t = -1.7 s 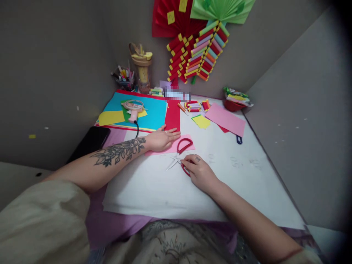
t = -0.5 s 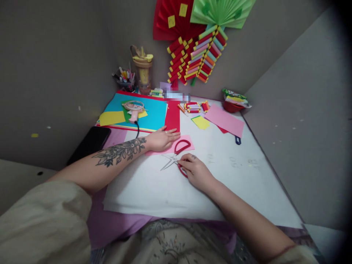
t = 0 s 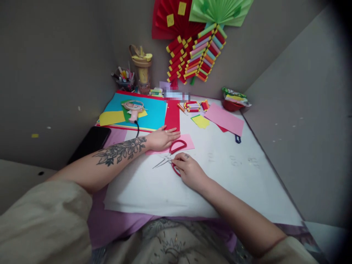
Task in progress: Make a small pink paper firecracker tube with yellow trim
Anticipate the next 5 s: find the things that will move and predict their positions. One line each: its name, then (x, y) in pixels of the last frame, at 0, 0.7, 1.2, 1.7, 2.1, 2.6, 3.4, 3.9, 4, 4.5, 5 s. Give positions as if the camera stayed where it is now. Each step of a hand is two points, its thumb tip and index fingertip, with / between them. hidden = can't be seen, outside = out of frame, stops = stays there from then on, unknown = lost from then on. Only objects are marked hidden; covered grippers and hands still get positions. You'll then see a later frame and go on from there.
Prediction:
red-handled scissors: (172, 157) (166, 159) (185, 161) (221, 124) (219, 128) stops
pink paper strip: (173, 145) (173, 145) (173, 145) (182, 140) (176, 145) (184, 145) (186, 130) (191, 116) (190, 116) (194, 123) (193, 122)
left hand: (173, 143)/(182, 136) (173, 141)/(181, 137) (170, 135)/(176, 132) (174, 146)/(173, 135) (176, 138)/(172, 140) (181, 137)/(176, 139) (180, 123)/(175, 127) (184, 112)/(178, 116) (182, 111)/(177, 115) (187, 122)/(182, 126) (186, 122)/(180, 126)
right hand: (178, 165)/(169, 163) (172, 166)/(161, 164) (191, 166)/(180, 161) (224, 127)/(221, 123) (198, 139)/(200, 125) (205, 130)/(204, 125) (209, 126)/(209, 124) (192, 128)/(192, 133) (191, 129)/(192, 134) (196, 121)/(197, 128) (200, 120)/(198, 126)

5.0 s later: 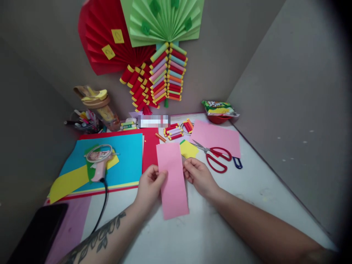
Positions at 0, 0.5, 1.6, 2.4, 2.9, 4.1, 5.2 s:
pink paper strip: (172, 179) (172, 181) (175, 181) (175, 182) (175, 183) (180, 194) (181, 194)
left hand: (167, 171)/(161, 177) (167, 173)/(161, 176) (168, 174)/(164, 178) (168, 175)/(164, 178) (169, 176)/(164, 179) (176, 183)/(170, 186) (176, 183)/(169, 185)
right hand: (184, 162)/(185, 168) (179, 170)/(183, 177) (180, 171)/(185, 177) (180, 170)/(185, 177) (181, 171)/(184, 177) (192, 161)/(196, 169) (193, 161)/(195, 168)

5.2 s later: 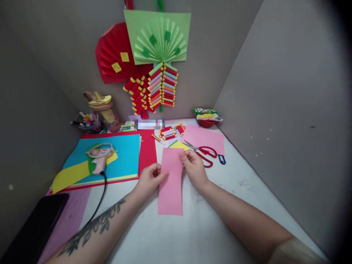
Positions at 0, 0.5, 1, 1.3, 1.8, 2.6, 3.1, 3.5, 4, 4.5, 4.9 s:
red-handled scissors: (201, 153) (201, 153) (201, 153) (201, 153) (201, 153) (201, 153) (201, 153) (199, 153) (191, 154) (177, 169) (176, 169)
pink paper strip: (171, 180) (171, 181) (171, 181) (170, 180) (159, 164) (152, 159) (147, 159) (146, 154) (152, 157) stops
left hand: (168, 173)/(162, 176) (168, 173)/(162, 175) (168, 173)/(162, 175) (168, 172)/(162, 175) (153, 160)/(152, 161) (152, 159)/(147, 153) (149, 158)/(142, 151) (150, 159)/(143, 152) (153, 161)/(147, 152) (155, 162)/(148, 152) (155, 163)/(149, 154)
right hand: (181, 153)/(183, 160) (181, 153)/(183, 159) (181, 153)/(183, 160) (181, 153)/(182, 159) (168, 168)/(171, 171) (167, 170)/(170, 173) (182, 171)/(182, 174) (204, 160)/(205, 153) (183, 162)/(187, 160) (174, 174)/(179, 174) (174, 175)/(177, 174)

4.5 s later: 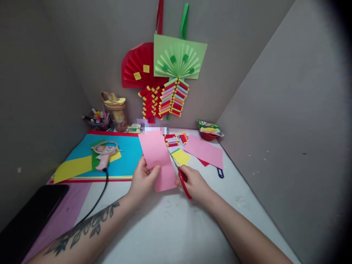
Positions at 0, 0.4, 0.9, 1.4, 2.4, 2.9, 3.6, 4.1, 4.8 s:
pink paper strip: (159, 161) (158, 161) (158, 163) (157, 163) (158, 163) (159, 164) (161, 165) (162, 166) (164, 167)
left hand: (161, 165)/(155, 155) (161, 166)/(155, 156) (162, 167)/(157, 158) (162, 167)/(157, 158) (162, 166)/(157, 159) (163, 166)/(158, 159) (164, 168)/(161, 160) (165, 168)/(162, 162) (167, 171)/(164, 163)

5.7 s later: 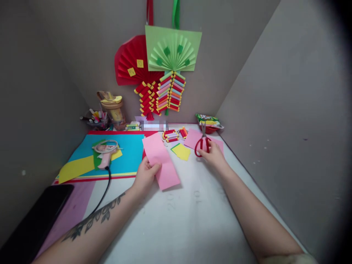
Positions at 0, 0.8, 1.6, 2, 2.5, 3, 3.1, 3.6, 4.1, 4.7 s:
red-handled scissors: (203, 142) (201, 148) stops
pink paper strip: (162, 161) (164, 165) (168, 158) (168, 160) (171, 162) (172, 166) (172, 166) (170, 163) (168, 160) (171, 162)
left hand: (162, 163)/(158, 156) (166, 167)/(163, 159) (169, 167)/(171, 161) (165, 164)/(170, 161) (168, 169)/(170, 170) (166, 167)/(165, 171) (167, 168)/(166, 171) (164, 166)/(163, 166) (163, 165)/(162, 165) (166, 167)/(166, 165)
right hand: (200, 150)/(206, 142) (177, 176)/(170, 176) (177, 165)/(181, 172) (178, 165)/(182, 172) (179, 163)/(180, 165) (178, 164)/(180, 166) (178, 164)/(181, 167) (178, 163)/(181, 163) (178, 165)/(181, 164) (180, 162)/(181, 166)

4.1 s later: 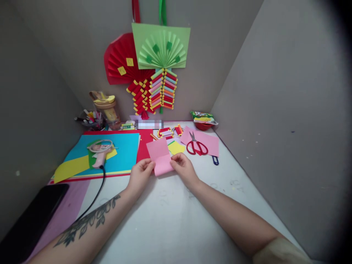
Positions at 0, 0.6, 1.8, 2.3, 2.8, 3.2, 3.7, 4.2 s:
pink paper strip: (161, 158) (164, 159) (165, 162) (164, 163) (164, 163) (163, 163) (164, 167) (165, 166)
left hand: (156, 162)/(155, 162) (159, 164)/(160, 163) (159, 166)/(160, 170) (159, 165)/(159, 169) (160, 166)/(160, 168) (157, 167)/(158, 168) (157, 169)/(158, 167) (158, 167)/(160, 164)

